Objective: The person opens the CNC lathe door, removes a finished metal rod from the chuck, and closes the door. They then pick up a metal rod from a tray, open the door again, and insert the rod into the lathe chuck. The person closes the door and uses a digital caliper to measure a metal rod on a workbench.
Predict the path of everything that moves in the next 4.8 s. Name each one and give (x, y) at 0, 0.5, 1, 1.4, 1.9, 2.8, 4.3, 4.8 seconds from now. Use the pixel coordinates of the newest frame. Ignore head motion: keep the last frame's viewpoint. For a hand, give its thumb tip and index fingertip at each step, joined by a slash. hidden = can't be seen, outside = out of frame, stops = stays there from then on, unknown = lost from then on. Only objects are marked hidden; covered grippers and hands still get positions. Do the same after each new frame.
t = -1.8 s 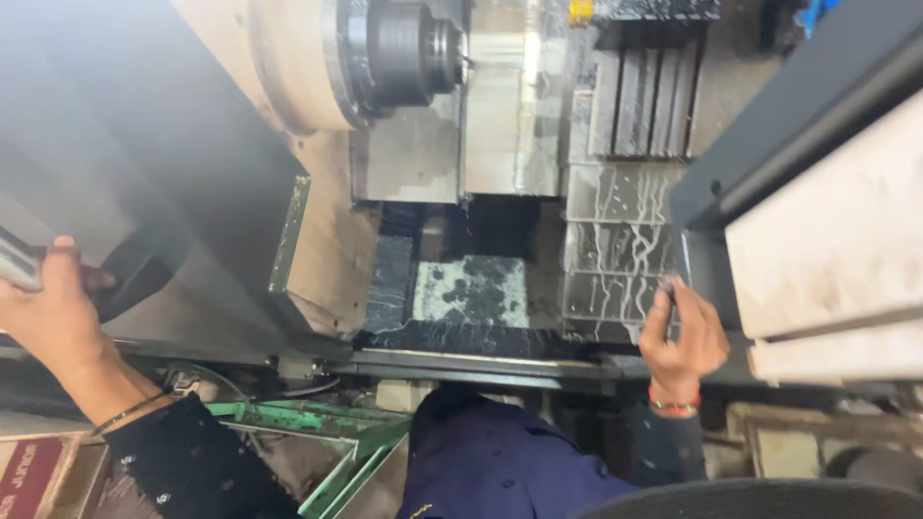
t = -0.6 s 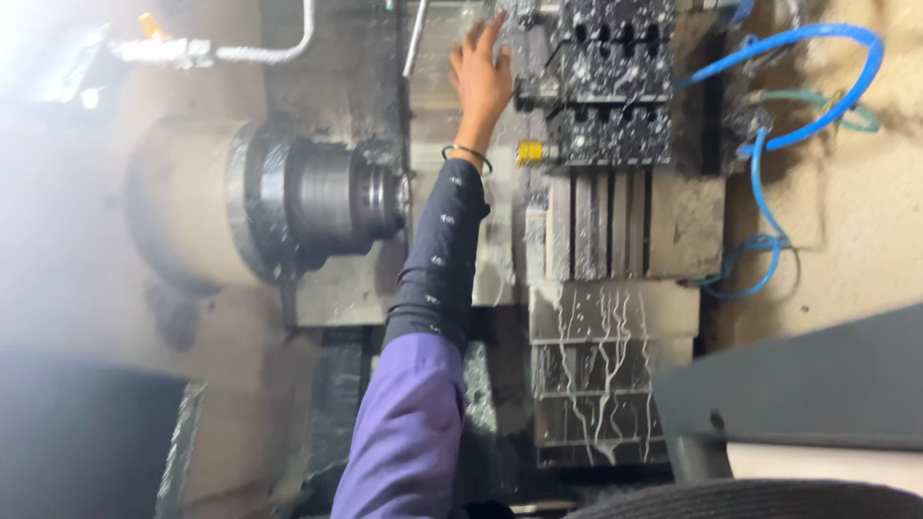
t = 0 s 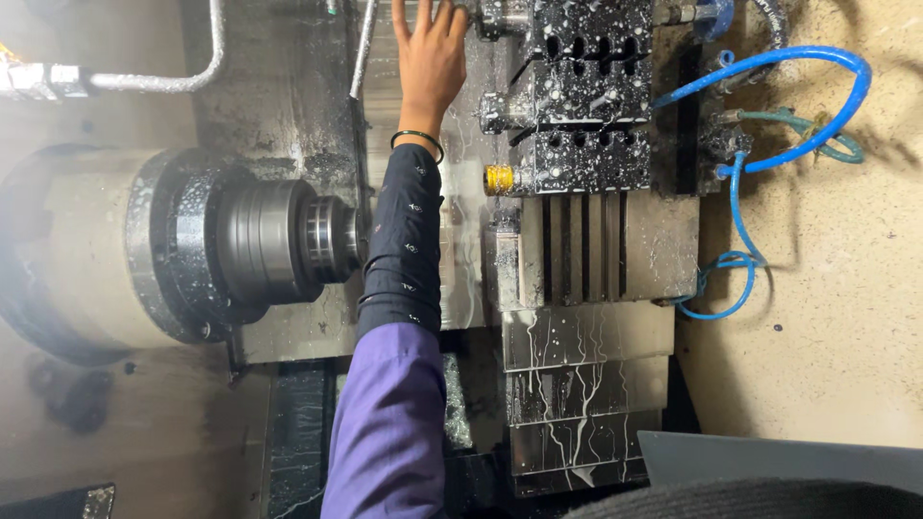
dark grey sliding lathe door with window and caution labels: (43, 505) (43, 505) (43, 505) (43, 505) (43, 505) hidden outside outside
short dark metal pin: hidden hidden hidden hidden outside (347, 279) (293, 232) (293, 232)
short dark metal pin: (342, 235) (342, 235) (342, 235) (342, 235) (315, 233) hidden hidden hidden

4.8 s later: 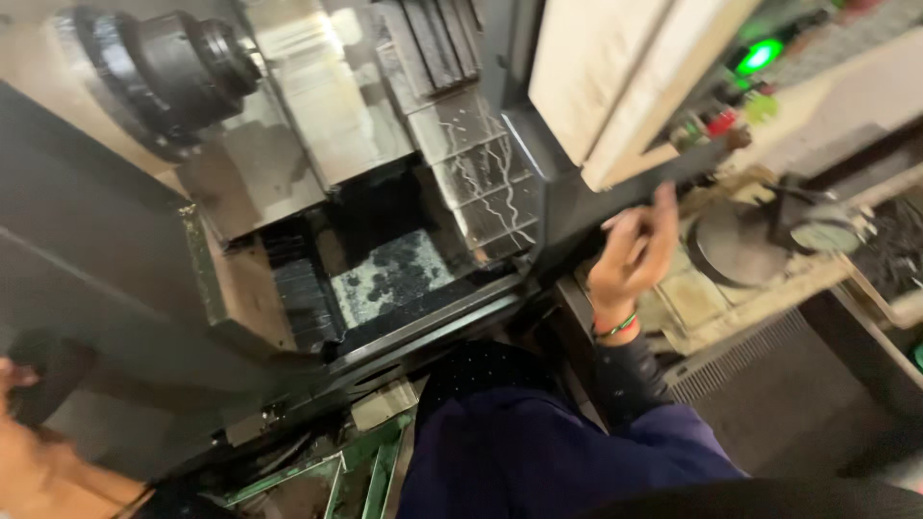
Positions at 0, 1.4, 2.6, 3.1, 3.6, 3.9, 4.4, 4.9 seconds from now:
dark grey sliding lathe door with window and caution labels: (87, 303) (262, 197) (294, 246) stops
short dark metal pin: hidden (483, 175) outside outside outside outside outside outside
left hand: (40, 373)/outside (535, 158)/(487, 164) outside outside outside outside outside outside
right hand: (619, 212)/(646, 188) (489, 322)/(487, 312) outside outside outside outside outside outside

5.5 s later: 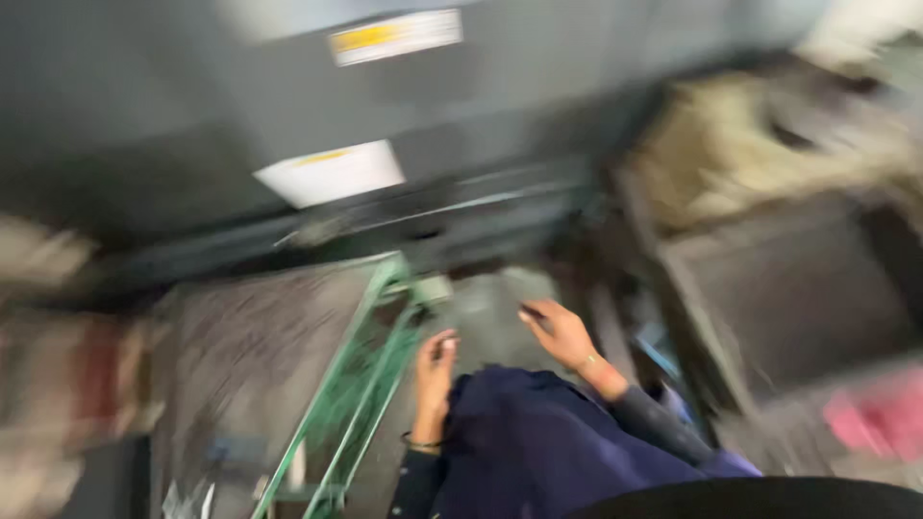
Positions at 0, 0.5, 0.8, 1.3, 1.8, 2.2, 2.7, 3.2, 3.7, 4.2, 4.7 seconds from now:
short dark metal pin: (440, 347) (526, 337) (529, 342) (628, 334) (632, 342) (618, 323) (631, 323) (631, 322) (626, 313) (627, 320) (617, 308)
thin steel gauge pin: hidden (703, 336) (695, 329) (658, 339) (665, 348) (656, 349) (663, 342) (662, 342) (662, 333) (665, 338) (675, 336)
left hand: (450, 340)/(451, 331) (536, 336)/(540, 325) (541, 342)/(545, 332) (634, 343)/(639, 331) (620, 345)/(642, 335) (620, 309)/(629, 310) (624, 310)/(634, 311) (626, 308)/(634, 310) (619, 301)/(629, 302) (617, 302)/(628, 303) (629, 306)/(635, 302)
right hand: (523, 320)/(521, 305) (698, 328)/(710, 319) (683, 327)/(697, 320) (674, 343)/(672, 337) (673, 353)/(676, 346) (668, 353)/(670, 352) (670, 349)/(677, 350) (658, 347)/(668, 346) (669, 345)/(673, 332) (665, 347)/(674, 342) (685, 344)/(693, 344)

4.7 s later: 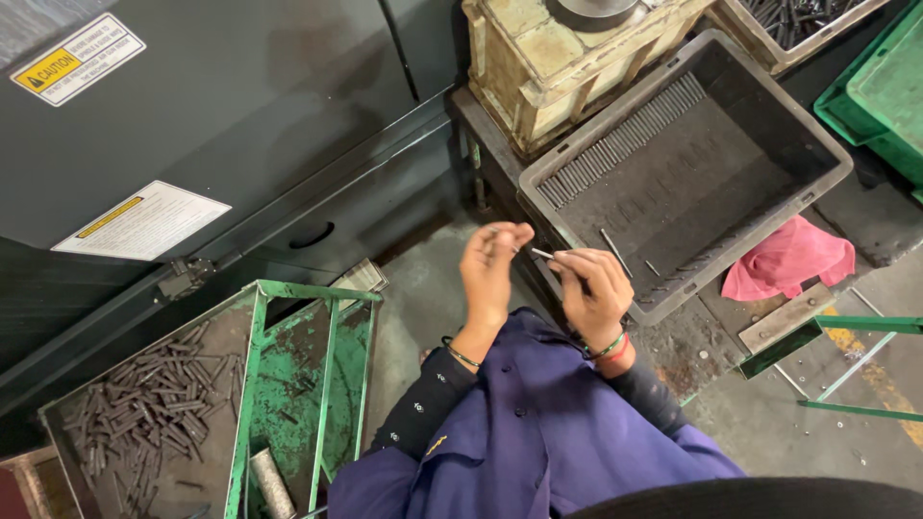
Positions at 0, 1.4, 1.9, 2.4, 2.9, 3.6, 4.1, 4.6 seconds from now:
short dark metal pin: (498, 242) (526, 253) (633, 44) outside outside outside (711, 149) (621, 159)
thin steel gauge pin: (544, 254) (641, 252) (641, 252) (641, 252) (641, 252) (641, 252) (641, 252) hidden
left hand: (508, 236)/(513, 229) (522, 253)/(523, 231) (449, 295)/(449, 278) (416, 332)/(397, 316) (421, 330)/(402, 316) (421, 323)/(402, 310) (436, 311)/(422, 296) (441, 318)/(426, 303)
right hand: (559, 257)/(562, 255) (529, 266)/(528, 242) (608, 40)/(620, 23) outside outside outside (702, 131)/(715, 122) (616, 155)/(619, 147)

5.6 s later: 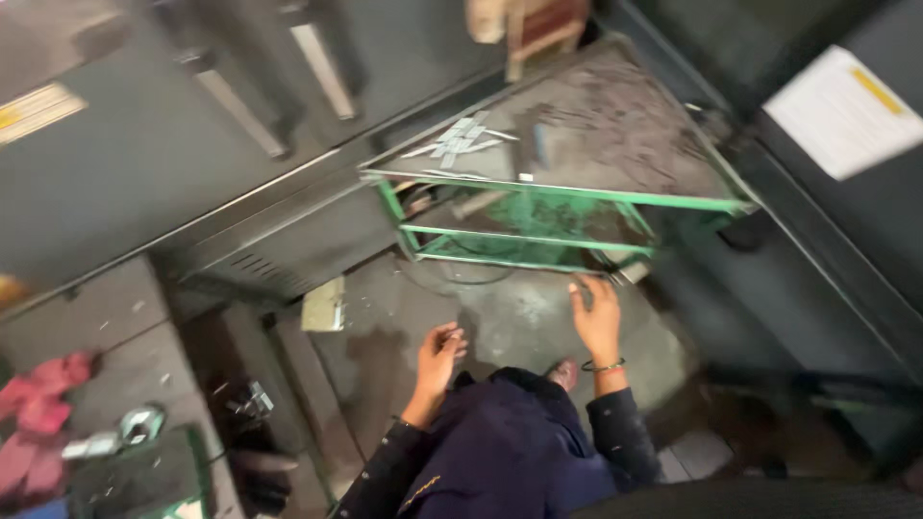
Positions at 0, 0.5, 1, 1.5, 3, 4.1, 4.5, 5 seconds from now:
grey sliding lathe door with paper sheets: (108, 108) (108, 108) outside outside outside stops
narrow grey sliding lathe door with handle: (382, 50) (382, 50) (382, 50) (382, 50) (421, 24) (347, 3) stops
shiny stepped steel rod: (459, 174) (459, 174) (461, 186) (477, 184) (359, 46) (131, 53) (16, 5) (10, 9)
left hand: (458, 331)/(458, 320) (310, 243)/(305, 232) (233, 97)/(257, 91) (255, 86)/(282, 100) (21, 99)/outside outside outside outside
right hand: (573, 286)/(580, 273) (470, 172)/(475, 157) (463, 181)/(468, 175) (482, 173)/(485, 172) (398, 43)/(404, 41) (169, 66)/(175, 56) (36, 7)/(39, 7) (21, 27)/(22, 20)

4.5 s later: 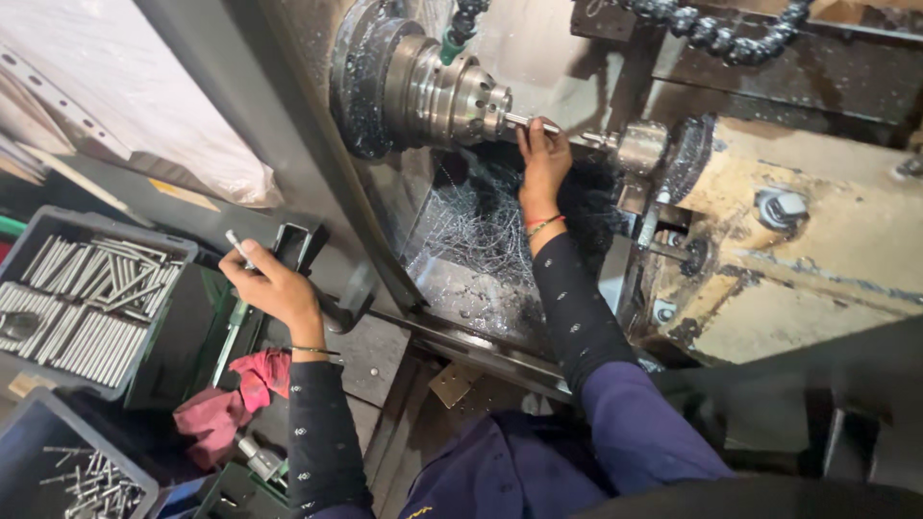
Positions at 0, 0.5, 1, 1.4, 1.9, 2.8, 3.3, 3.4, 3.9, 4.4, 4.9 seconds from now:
grey sliding lathe door with paper sheets: (180, 130) (180, 130) (180, 130) (232, 140) (403, 194) (579, 196) (489, 307) stops
shiny stepped steel rod: (239, 248) (245, 252) (247, 254) (255, 230) (420, 269) (595, 337) (530, 382) (513, 392) (472, 443) (485, 440) (494, 447)
left hand: (249, 244)/(254, 252) (254, 247)/(253, 258) (258, 248)/(259, 258) (273, 227)/(276, 235) (446, 263)/(432, 267) (618, 352)/(599, 326) (530, 374)/(539, 382) (516, 376)/(528, 387) (473, 412)/(494, 432) (482, 413)/(504, 426) (493, 419)/(514, 434)
right hand: (537, 119)/(537, 115) (512, 121)/(517, 116) (515, 122)/(513, 116) (585, 278)/(609, 257) outside outside outside outside outside outside outside

